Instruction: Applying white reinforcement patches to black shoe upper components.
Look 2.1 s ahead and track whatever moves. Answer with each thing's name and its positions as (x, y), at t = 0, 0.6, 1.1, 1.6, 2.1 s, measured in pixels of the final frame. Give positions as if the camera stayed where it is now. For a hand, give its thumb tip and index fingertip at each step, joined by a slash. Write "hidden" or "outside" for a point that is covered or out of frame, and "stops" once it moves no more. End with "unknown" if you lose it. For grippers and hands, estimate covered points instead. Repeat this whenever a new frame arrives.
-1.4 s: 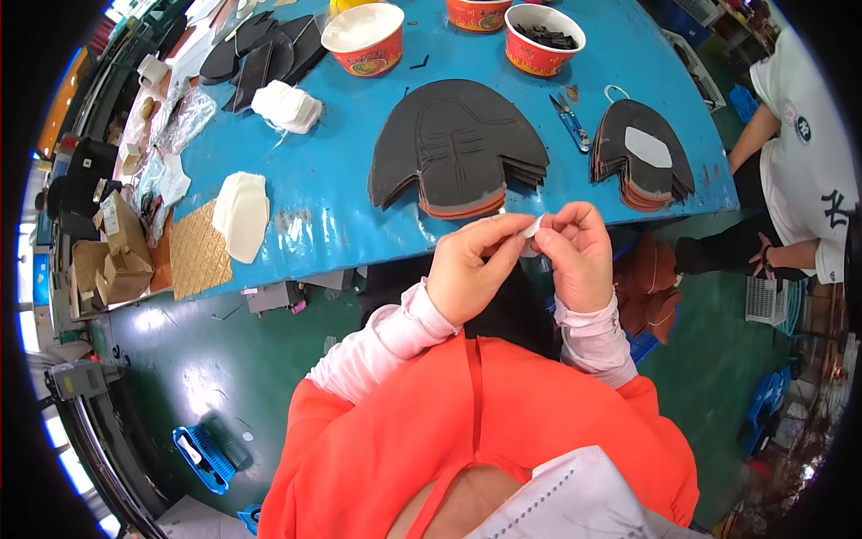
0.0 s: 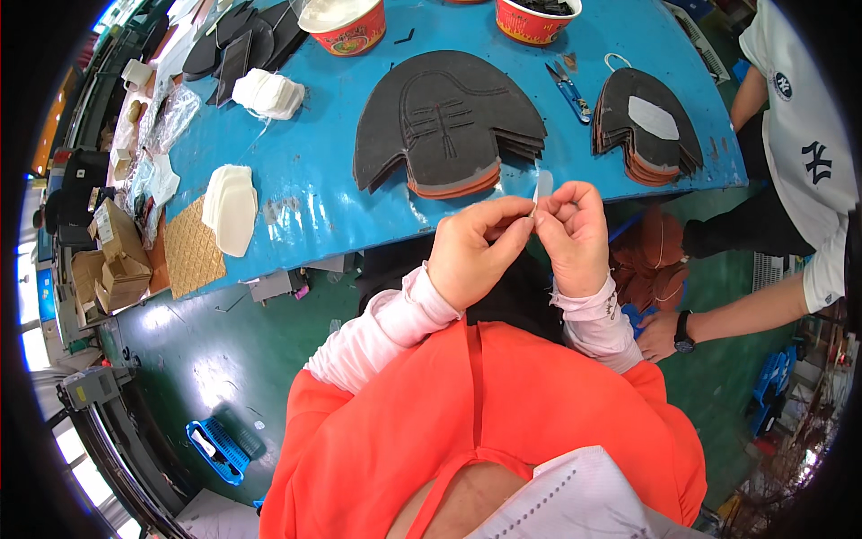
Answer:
white reinforcement patch: (541, 190) (537, 193) (536, 204) (532, 172) (469, 191)
clear backing film: hidden hidden hidden (542, 215) (633, 174)
left hand: (523, 226)/(527, 210) (517, 211)/(524, 208) (515, 213)/(519, 219) (484, 184)/(499, 188) (404, 192)/(426, 194)
right hand: (538, 214)/(555, 194) (540, 214)/(557, 195) (540, 219)/(553, 200) (560, 194)/(572, 172) (661, 168)/(673, 157)

